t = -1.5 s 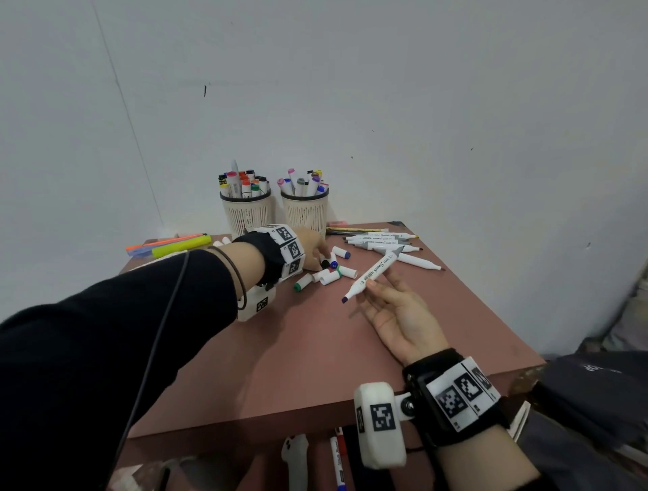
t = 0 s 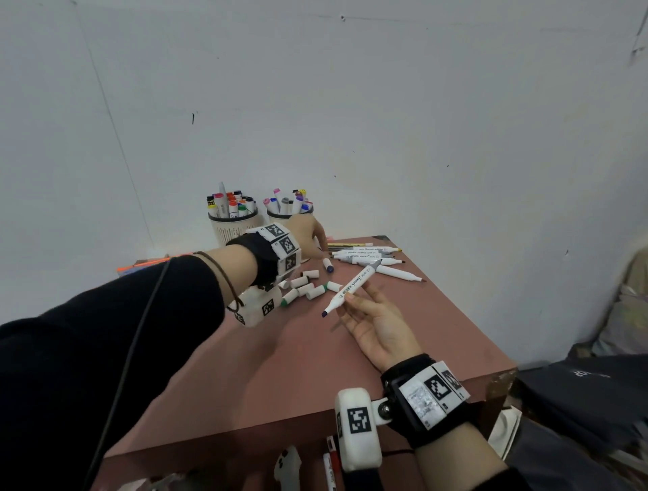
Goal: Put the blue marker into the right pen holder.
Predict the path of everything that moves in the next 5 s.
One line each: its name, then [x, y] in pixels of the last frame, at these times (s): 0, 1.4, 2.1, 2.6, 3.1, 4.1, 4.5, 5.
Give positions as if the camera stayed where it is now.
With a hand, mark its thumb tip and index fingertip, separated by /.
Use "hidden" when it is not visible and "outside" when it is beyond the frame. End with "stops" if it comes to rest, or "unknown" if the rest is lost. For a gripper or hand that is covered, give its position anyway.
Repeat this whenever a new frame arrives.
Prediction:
white marker with blue tips: [352, 286] [330, 296] [319, 304] [303, 320] [303, 322] [197, 285] [198, 281] [199, 277]
left hand: [323, 253]/[325, 250] [258, 332]/[264, 325] [258, 335]/[259, 325] [262, 339]/[264, 329] [263, 343]/[266, 333] [198, 309]/[191, 313] [201, 308]/[196, 310] [201, 305]/[197, 306]
right hand: [341, 297]/[348, 275] [316, 303]/[331, 298] [297, 314]/[304, 300] [281, 335]/[290, 315] [277, 336]/[287, 321] [298, 248]/[286, 243] [256, 259]/[240, 260] [250, 259]/[243, 260]

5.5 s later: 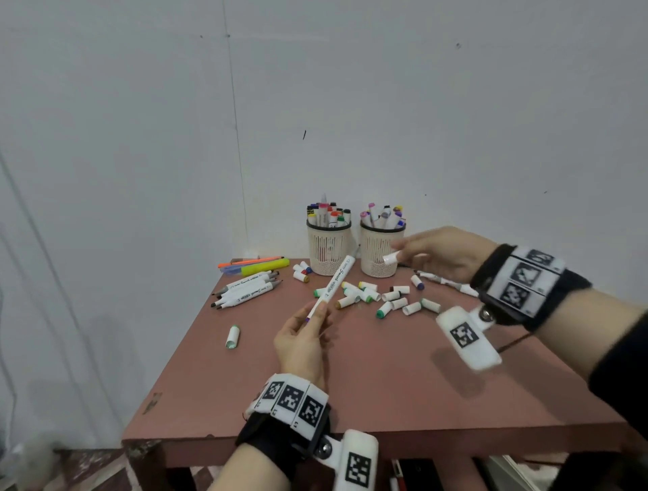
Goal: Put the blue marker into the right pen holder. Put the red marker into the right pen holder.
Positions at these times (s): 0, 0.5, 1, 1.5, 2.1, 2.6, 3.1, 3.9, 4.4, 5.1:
white marker with blue tips: [335, 281] [364, 311] [371, 315] [372, 316] [382, 328] [375, 334] [378, 322] [363, 197] [373, 196] [379, 217]
white marker with red tips: [461, 288] [461, 288] [461, 288] [461, 288] [461, 288] [461, 288] [461, 288] [461, 288] [482, 295] [457, 261]
white cap with blue end: [313, 312] [322, 308] [326, 310] [328, 311] [337, 322] [330, 325] [331, 310] [345, 172] [366, 173] [379, 211]
white cap with blue end: [392, 258] [433, 309] [438, 324] [438, 325] [426, 334] [419, 341] [422, 331] hidden hidden hidden
left hand: [325, 303]/[321, 302] [327, 302]/[332, 308] [331, 305]/[335, 308] [332, 306]/[337, 309] [342, 319]/[341, 316] [335, 322]/[333, 322] [336, 306]/[325, 295] [350, 178]/[349, 167] [367, 181]/[371, 168] [371, 215]/[380, 203]
right hand: [397, 260]/[390, 249] [439, 305]/[434, 302] [441, 322]/[446, 314] [441, 323]/[448, 315] [421, 335]/[425, 324] [409, 341]/[410, 332] [422, 337]/[432, 326] [465, 276]/[467, 266] [483, 292]/[475, 282] [455, 261]/[448, 248]

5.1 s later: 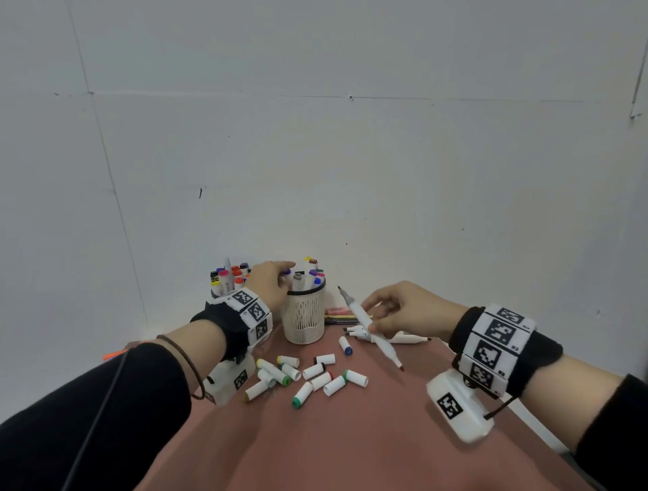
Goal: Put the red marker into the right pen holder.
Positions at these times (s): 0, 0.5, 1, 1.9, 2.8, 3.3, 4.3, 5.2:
white marker with red tips: [371, 328] [375, 354] [356, 413] [374, 403] [372, 409] [329, 420] [293, 444] [290, 451]
white cap with red end: hidden hidden hidden hidden [292, 392] [241, 456] [237, 468] [234, 477]
left hand: [281, 277]/[293, 261] [265, 364]/[271, 355] [251, 397]/[264, 384] [323, 382]/[331, 369] [291, 393]/[278, 386] [237, 462]/[242, 451] [236, 479]/[242, 452] [239, 482]/[247, 462]
right hand: [368, 328]/[359, 314] [373, 344]/[362, 335] [356, 403]/[345, 396] [372, 390]/[366, 387] [369, 392]/[373, 399] [333, 405]/[338, 402] [296, 434]/[300, 419] [273, 459]/[278, 444]

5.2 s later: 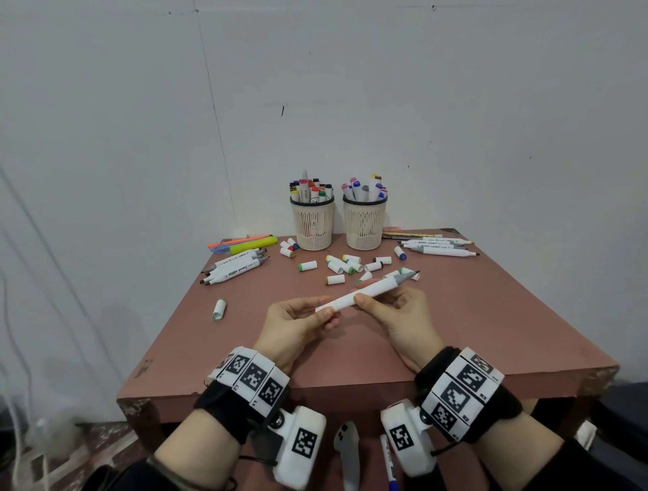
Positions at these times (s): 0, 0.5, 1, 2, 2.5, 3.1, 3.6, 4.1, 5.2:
white marker with red tips: [369, 292] [369, 293] [306, 262] [265, 261] [266, 260] [272, 258] [288, 259] [335, 264] [364, 286]
white cap with red end: [326, 308] [327, 307] hidden hidden hidden hidden hidden [308, 287] [321, 297]
white cap with red end: hidden hidden hidden hidden [294, 252] [316, 240] [364, 246] [392, 273] [406, 275]
left hand: [330, 311]/[335, 301] [331, 307]/[335, 300] [293, 285]/[291, 281] [268, 284]/[269, 283] [269, 283]/[269, 285] [272, 282]/[270, 283] [283, 281]/[278, 282] [314, 288]/[312, 282] [325, 296]/[329, 290]
right hand: [355, 298]/[358, 289] [352, 298]/[356, 291] [349, 261]/[343, 249] [287, 238]/[278, 229] [297, 260]/[291, 253] [315, 239]/[306, 244] [363, 255]/[356, 241] [401, 271]/[401, 260] [403, 276]/[413, 263]

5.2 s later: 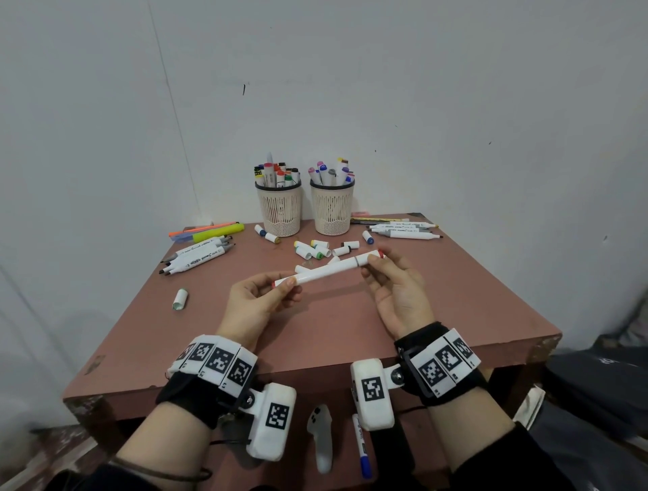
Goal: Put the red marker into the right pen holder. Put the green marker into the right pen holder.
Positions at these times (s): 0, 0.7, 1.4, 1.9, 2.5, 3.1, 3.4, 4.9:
white marker with red tips: [329, 269] [329, 272] [317, 271] [307, 186] [306, 150] [319, 176] stops
white marker with dark brown tips: [413, 235] [413, 235] [413, 235] [413, 235] [413, 235] [403, 231] [388, 205] [404, 254]
white cap with red end: [286, 281] [287, 288] [273, 275] [275, 158] [290, 125] [318, 170] stops
white cap with red end: [371, 257] [366, 258] [358, 266] [334, 210] hidden hidden hidden hidden
left hand: [290, 281]/[294, 275] [293, 288]/[296, 284] [284, 271]/[272, 272] [287, 167]/[280, 160] [295, 129]/[294, 122] [319, 170]/[316, 166] [316, 188]/[315, 183] [299, 272]/[309, 256]
right hand: [368, 258]/[377, 245] [362, 262]/[370, 247] [356, 272]/[362, 258] [375, 219]/[373, 206] [406, 229]/[401, 224] [401, 237]/[402, 231] [384, 209]/[381, 205] [403, 249]/[408, 249]

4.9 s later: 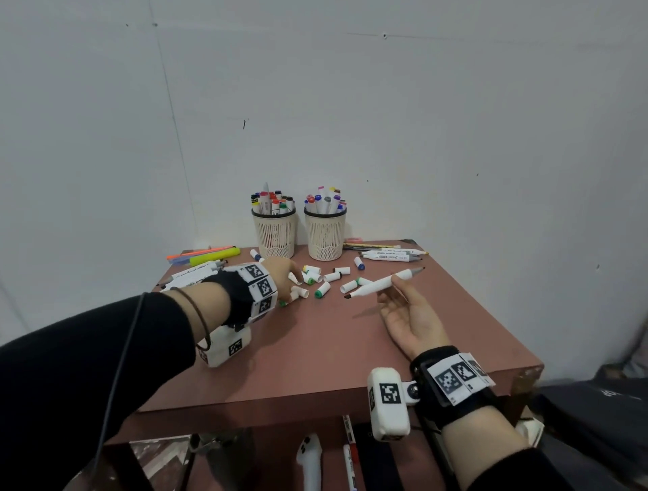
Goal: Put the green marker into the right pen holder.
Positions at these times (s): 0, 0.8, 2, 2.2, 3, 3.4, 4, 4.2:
white marker with dark brown tips: [384, 283] [384, 282] [368, 288] [344, 291] [318, 298] stops
white cap with brown end: [300, 292] hidden [283, 296] [281, 305] [277, 312] stops
left hand: [289, 298]/[300, 281] [334, 282]/[324, 273] [289, 293]/[281, 292] [286, 303]/[281, 302] [283, 315]/[278, 307] [284, 321]/[286, 309] [287, 320]/[290, 311] [290, 320]/[291, 309]
right hand: [388, 278]/[392, 278] [387, 278]/[390, 276] [373, 281]/[378, 281] [352, 285]/[356, 282] [329, 295]/[330, 289] [319, 303]/[322, 292] [320, 308]/[321, 290] [319, 299]/[321, 286]

